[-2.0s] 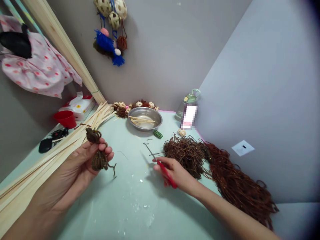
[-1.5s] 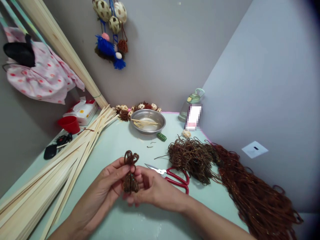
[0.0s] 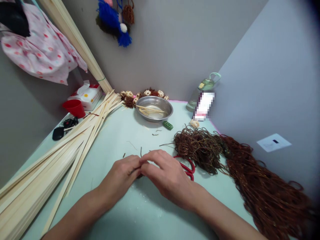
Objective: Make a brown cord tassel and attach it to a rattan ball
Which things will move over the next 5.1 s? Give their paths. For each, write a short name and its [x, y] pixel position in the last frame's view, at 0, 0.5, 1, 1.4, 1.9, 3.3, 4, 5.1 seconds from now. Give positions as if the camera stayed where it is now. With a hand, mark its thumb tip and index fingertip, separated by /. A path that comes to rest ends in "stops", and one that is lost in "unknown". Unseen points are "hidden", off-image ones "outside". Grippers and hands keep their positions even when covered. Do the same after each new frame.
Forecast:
looped brown cord bundle: [139, 175] [133, 153] [134, 153] [139, 163] [140, 164] hidden hidden hidden
short brown cord piece: [141, 153] [144, 153] [144, 169] hidden hidden [149, 158] [144, 153] [145, 153]
left hand: [146, 168]/[154, 171] [135, 149]/[138, 149] [138, 150]/[138, 149] [143, 157]/[145, 160] [143, 160]/[147, 161] [142, 155]/[143, 166] [141, 153]/[139, 165] [144, 154]/[143, 167]
right hand: [147, 169]/[141, 174] [148, 157]/[150, 165] [140, 188]/[157, 188] [145, 171]/[139, 149] [151, 164]/[144, 162] [157, 151]/[157, 152] [142, 160]/[143, 158] [140, 166]/[148, 171]

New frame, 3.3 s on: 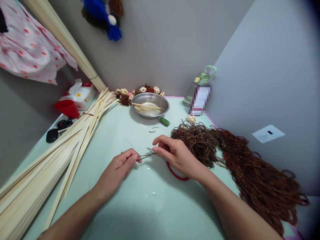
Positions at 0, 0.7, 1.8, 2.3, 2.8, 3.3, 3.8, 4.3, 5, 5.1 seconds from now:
looped brown cord bundle: hidden hidden hidden hidden [128, 172] [127, 170] [127, 167] [126, 165] [142, 171] [144, 182]
short brown cord piece: [146, 156] [140, 151] [141, 151] [141, 152] [143, 148] [143, 152] [140, 154] [137, 150] [144, 159] [147, 159]
left hand: [139, 153]/[140, 164] [137, 151]/[136, 163] [140, 152]/[140, 165] [141, 160]/[144, 166] [141, 155]/[141, 165] [138, 151]/[138, 163] [142, 155]/[145, 155] [131, 147]/[133, 154] [136, 153]/[137, 161] [141, 156]/[142, 166]
right hand: [154, 148]/[153, 149] [138, 158]/[140, 156] [136, 165]/[144, 169] [141, 153]/[142, 161] [143, 154]/[142, 151] [143, 159]/[143, 160] [147, 157]/[144, 159] [143, 154]/[145, 156] [154, 141]/[153, 150] [152, 144]/[151, 155]

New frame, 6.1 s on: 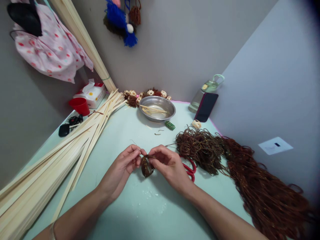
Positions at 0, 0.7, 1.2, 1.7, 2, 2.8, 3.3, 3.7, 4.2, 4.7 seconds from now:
looped brown cord bundle: [146, 166] [146, 171] [143, 172] [145, 169] [144, 171] [145, 166] [145, 166] [144, 165] stops
short brown cord piece: [147, 156] [147, 160] [147, 160] [149, 158] [149, 159] [160, 164] [157, 162] [155, 159] [153, 157] [155, 168]
left hand: [140, 150]/[142, 154] [147, 159]/[144, 160] [147, 162]/[145, 162] [149, 158]/[148, 157] [148, 159]/[146, 160] [145, 156]/[147, 156] [148, 156]/[150, 153] [144, 154]/[147, 145] [145, 154]/[145, 154] [152, 162]/[147, 158]
right hand: [150, 160]/[148, 157] [149, 161]/[148, 160] [148, 162]/[149, 159] [150, 159]/[152, 157] [150, 159]/[151, 157] [150, 162]/[143, 159] [153, 162]/[148, 162] [149, 166]/[138, 162] [149, 158]/[149, 154] [151, 156]/[150, 159]

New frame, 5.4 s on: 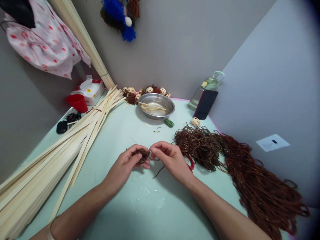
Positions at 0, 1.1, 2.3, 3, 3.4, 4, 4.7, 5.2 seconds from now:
looped brown cord bundle: [142, 156] [131, 158] [145, 166] [149, 185] [150, 179] [145, 166] [149, 148] [151, 143]
short brown cord piece: [158, 167] [146, 156] [153, 156] [151, 168] [150, 161] [149, 154] [147, 157] [147, 156]
left hand: [145, 153]/[149, 153] [136, 144]/[139, 154] [147, 154]/[143, 161] [148, 156]/[148, 167] [156, 169]/[150, 178] [146, 154]/[149, 158] [144, 158]/[145, 156] [142, 148]/[142, 150]
right hand: [150, 149]/[150, 152] [149, 154]/[149, 159] [157, 154]/[160, 164] [163, 149]/[166, 164] [150, 159]/[158, 171] [148, 160]/[153, 164] [153, 155]/[152, 158] [151, 155]/[153, 160]

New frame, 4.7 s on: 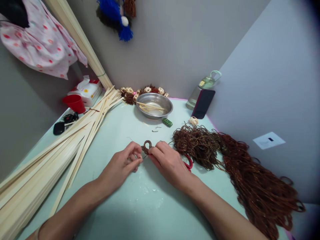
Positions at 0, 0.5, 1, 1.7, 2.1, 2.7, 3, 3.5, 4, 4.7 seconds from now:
looped brown cord bundle: [146, 147] [148, 142] [149, 145] [145, 145] [151, 149] [143, 149] [143, 151] [139, 156] [142, 165] [114, 142]
short brown cord piece: [145, 157] [145, 156] [145, 155] [148, 155] [145, 156] [144, 156] [144, 155] [146, 152] [147, 154] [134, 150]
tangled olive-brown cord pile: [197, 145] [197, 145] [197, 145] [197, 145] [197, 145] [197, 145] [197, 145] [197, 145] [197, 145] [212, 143]
left hand: [142, 158]/[143, 156] [139, 147]/[139, 150] [142, 151]/[143, 154] [146, 161]/[147, 162] [145, 156]/[142, 154] [141, 152]/[138, 150] [139, 148]/[136, 148] [136, 149]/[137, 147] [136, 159]/[137, 161] [121, 141]/[118, 137]
right hand: [151, 154]/[150, 158] [149, 155]/[151, 160] [147, 157]/[145, 162] [148, 157]/[148, 159] [147, 158]/[145, 160] [148, 156]/[146, 157] [148, 156]/[148, 157] [151, 153]/[149, 155] [154, 149]/[155, 155] [204, 140]/[200, 143]

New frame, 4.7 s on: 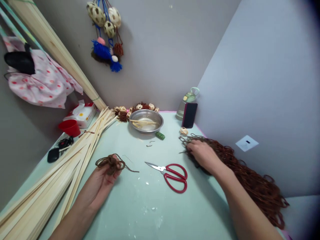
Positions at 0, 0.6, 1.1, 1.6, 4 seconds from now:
looped brown cord bundle: [110, 163] [136, 178] [144, 164] [151, 160] [180, 146]
short brown cord piece: [130, 169] hidden hidden [140, 167] [171, 142]
tangled olive-brown cord pile: [201, 152] [199, 145] stops
left hand: [118, 161]/[115, 158] [133, 167]/[132, 168] unknown
right hand: [195, 150]/[192, 153] [137, 175]/[126, 174] [141, 168]/[138, 168] [154, 156]/[153, 158] [186, 155]/[180, 145]

